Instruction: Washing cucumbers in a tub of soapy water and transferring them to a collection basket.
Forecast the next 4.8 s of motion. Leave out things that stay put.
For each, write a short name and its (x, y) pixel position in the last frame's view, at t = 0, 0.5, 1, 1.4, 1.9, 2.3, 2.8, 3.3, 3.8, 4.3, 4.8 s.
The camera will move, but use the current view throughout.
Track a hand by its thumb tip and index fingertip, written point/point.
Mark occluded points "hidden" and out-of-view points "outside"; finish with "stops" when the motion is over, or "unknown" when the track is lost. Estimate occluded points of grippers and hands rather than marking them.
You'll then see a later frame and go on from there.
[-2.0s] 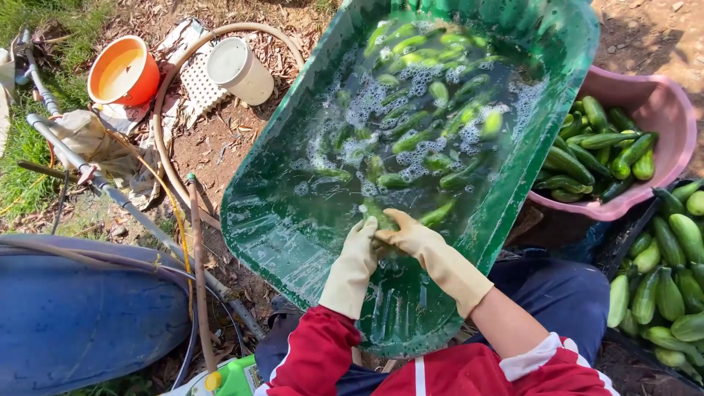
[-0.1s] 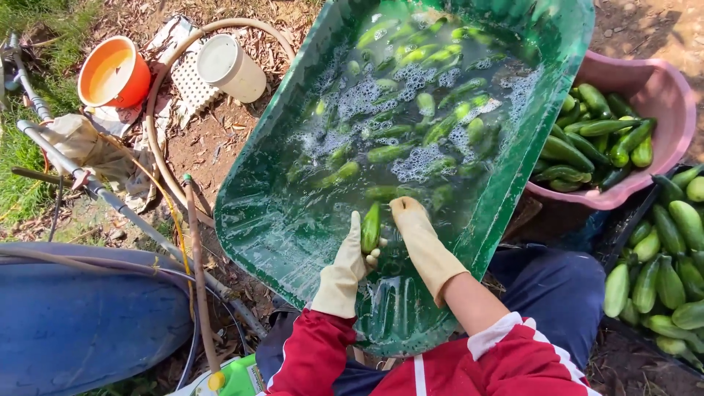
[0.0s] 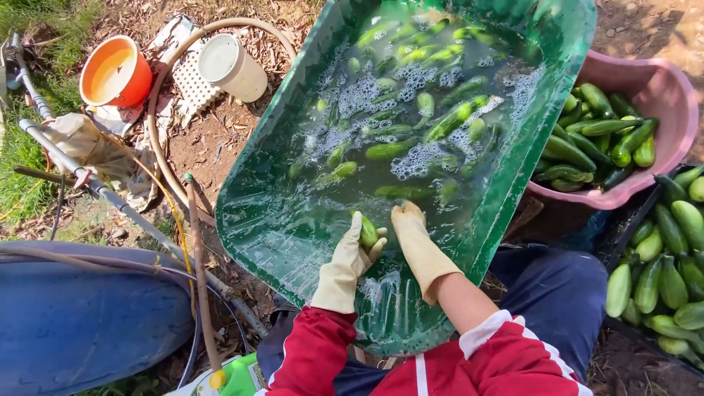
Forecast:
short green cucumber: (366, 232) (390, 193) (602, 151) (618, 127) stops
dark green cucumber: hidden hidden hidden (377, 224) (377, 231) (375, 225) (364, 225) (364, 237) (463, 156) (593, 152) hidden
plump striped cucumber: hidden hidden hidden hidden hidden hidden hidden hidden (397, 190) (403, 192) (350, 220)
left hand: (356, 213)/(371, 225) (372, 209)/(378, 207) (402, 230)/(413, 209) (365, 210)/(377, 222) (372, 212)/(377, 217) (366, 210)/(385, 231) (354, 219)/(366, 229) (355, 220)/(367, 235) (387, 200)/(379, 187) (413, 200)/(399, 184) (335, 217)/(346, 229)
right hand: (394, 218)/(397, 212) (393, 205)/(392, 180) (618, 146)/(603, 152) (424, 191)/(422, 194) (372, 199)/(378, 189) (381, 188)/(393, 173) (394, 194)/(392, 198) (355, 210)/(373, 197) (457, 168)/(468, 146) (602, 153)/(590, 158) (406, 204)/(411, 207)

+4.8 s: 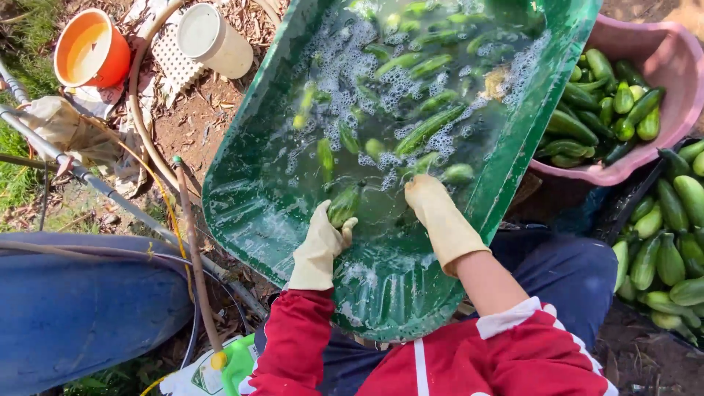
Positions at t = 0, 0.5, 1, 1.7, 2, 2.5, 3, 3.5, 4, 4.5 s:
plump striped cucumber: (344, 206) (359, 216) (347, 230) (360, 215) (360, 203) (384, 179) (557, 200) (643, 76) hidden hidden
large striped cucumber: hidden hidden hidden hidden hidden (413, 162) (410, 171) (362, 210) (354, 232) (368, 212)
left hand: (329, 203)/(341, 215) (348, 203)/(363, 222) (342, 205)/(347, 240) (344, 201)/(364, 228) (350, 190)/(347, 195) (362, 193)/(357, 197) (403, 197)/(387, 162) (347, 204)/(368, 217) (347, 196)/(359, 208) (358, 205)/(365, 198)
right hand: (403, 186)/(407, 189) (369, 200)/(362, 184) (358, 209)/(352, 208) (374, 184)/(373, 195) (373, 193)/(377, 193) (371, 186)/(390, 163) (571, 175)/(568, 196) (415, 167)/(413, 171) (346, 192)/(349, 177) (357, 186)/(373, 160)

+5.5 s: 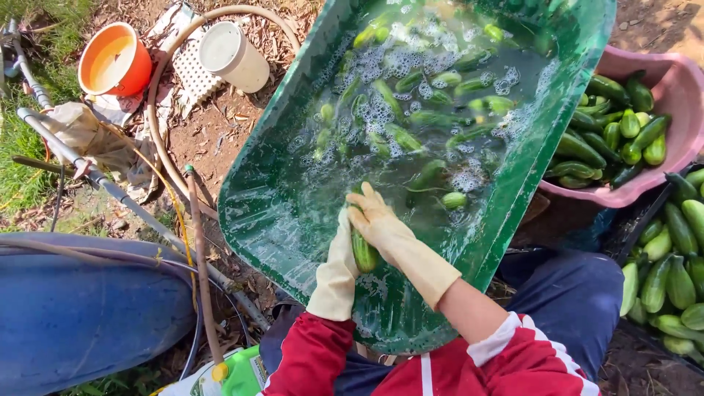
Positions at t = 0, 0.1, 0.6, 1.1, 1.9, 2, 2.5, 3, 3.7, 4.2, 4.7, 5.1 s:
large striped cucumber: (362, 239) (373, 243) (374, 220) (630, 151) hidden hidden hidden hidden hidden hidden hidden hidden
slender dark cucumber: hidden hidden hidden hidden (370, 234) (359, 222) (381, 229) (373, 232) (381, 205) (608, 190) hidden hidden
medium dark green cucumber: hidden hidden hidden hidden hidden hidden hidden hidden hidden (410, 223) (399, 212) (362, 240)
left hand: (335, 205)/(357, 208) (338, 204)/(358, 208) (367, 203)/(361, 192) (394, 190)/(384, 183) (358, 227)/(348, 235) (347, 223)/(346, 232) (365, 229)/(380, 224) (360, 232)/(372, 229) (376, 220)/(390, 240) (384, 209)/(391, 194) (397, 223)/(393, 210) (371, 244)/(359, 234)
right hand: (351, 212)/(348, 201) (357, 201)/(359, 187) (370, 209)/(382, 183) (658, 158)/(608, 144) (410, 223)/(413, 228) (413, 211)/(414, 213) (383, 192)/(379, 194) (408, 202)/(401, 211) (376, 206)/(387, 194) (627, 177)/(607, 182) (502, 151)/(474, 157) (367, 230)/(369, 224)

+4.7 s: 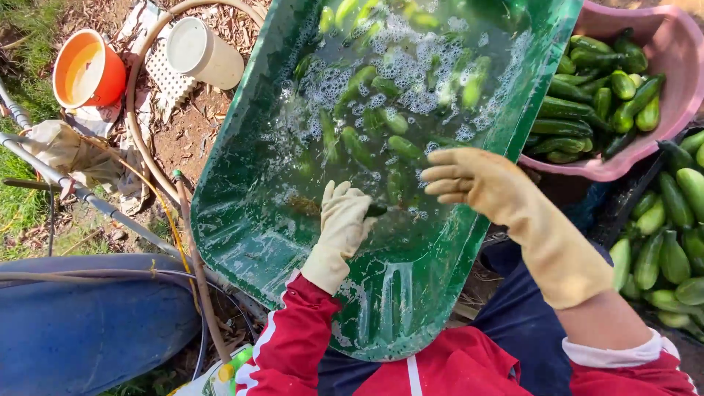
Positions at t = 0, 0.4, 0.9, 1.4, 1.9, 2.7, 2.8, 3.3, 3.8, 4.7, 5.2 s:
medium dark green cucumber: (372, 210) (334, 244) (320, 254) (321, 263) (311, 256) (311, 258) (310, 258) (313, 253) (316, 254) (321, 255) (319, 248)
brown leaf scrap: (301, 205) (301, 205) (301, 205) (301, 205) (241, 192) hidden hidden hidden hidden hidden hidden
left hand: (372, 221)/(367, 208) (344, 247)/(332, 237) (319, 284)/(310, 258) (313, 273)/(315, 262) (303, 272)/(312, 277) (302, 271)/(304, 263) (300, 272)/(302, 263) (305, 270)/(308, 261) (311, 270)/(313, 278) (317, 269)/(315, 260) (312, 269)/(313, 262)
right hand: (459, 147)/(437, 152) (341, 231)/(345, 223) (386, 204)/(403, 176) (361, 234)/(352, 234) (212, 189)/(218, 189) (407, 135)/(358, 117) (404, 136)/(364, 125) (219, 198)/(207, 171) (237, 238)/(261, 228) (370, 181)/(377, 168) (180, 253)/(183, 231)

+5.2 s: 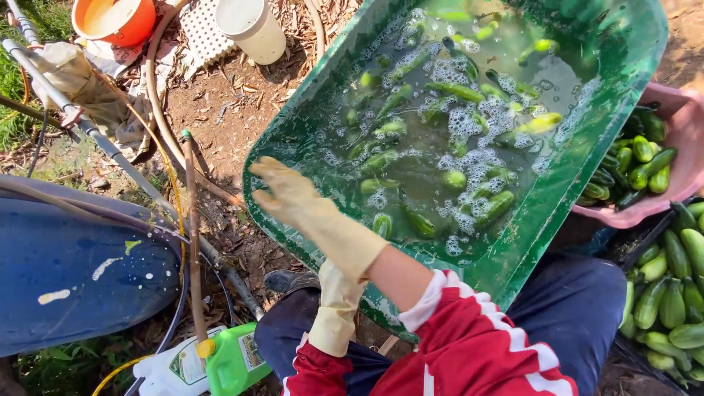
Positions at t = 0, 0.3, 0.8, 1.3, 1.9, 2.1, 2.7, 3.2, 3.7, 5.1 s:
medium dark green cucumber: (381, 228) (391, 208) (412, 214) (384, 200) (377, 194) (372, 191) (403, 211) (386, 201) (441, 184) hidden
left hand: (371, 246)/(365, 242) (370, 212)/(383, 211) (408, 200)/(420, 208) (369, 210)/(379, 214) (374, 194)/(389, 204) (366, 195)/(386, 204) (396, 205)/(404, 234) (379, 209)/(395, 214) (447, 223)/(435, 222) (471, 158)/(456, 174)
right hand: (261, 194)/(262, 175) (420, 184)/(417, 182) (403, 177)/(401, 179) (443, 191)/(444, 175) (418, 174)/(410, 180) (435, 175)/(435, 178) (401, 176)/(404, 173) (426, 197)/(423, 188) (467, 176)/(453, 188) (525, 197)/(546, 171)

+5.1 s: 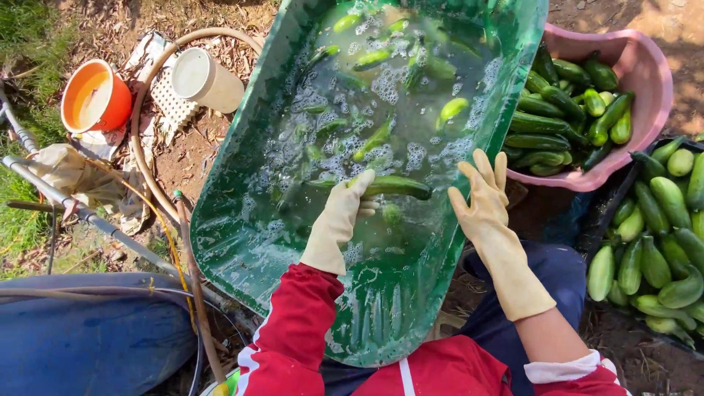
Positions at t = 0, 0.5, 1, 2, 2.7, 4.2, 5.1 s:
long thin cucumber: (380, 187) (169, 373) hidden hidden hidden hidden hidden
small green cucumber: hidden hidden hidden (354, 235) (353, 234) (554, 85) hidden
left hand: (371, 173)/(370, 189) (154, 372)/(180, 371) (187, 322)/(192, 305) (341, 218)/(341, 226) (332, 217)/(340, 224) (356, 211)/(325, 198) (353, 212)/(364, 227)
right hand: (449, 191)/(461, 161) (489, 186)/(493, 163) (456, 191)/(462, 168) (378, 210)/(388, 203) (384, 198)/(393, 198) (581, 92)/(569, 91) (348, 208)/(345, 195)

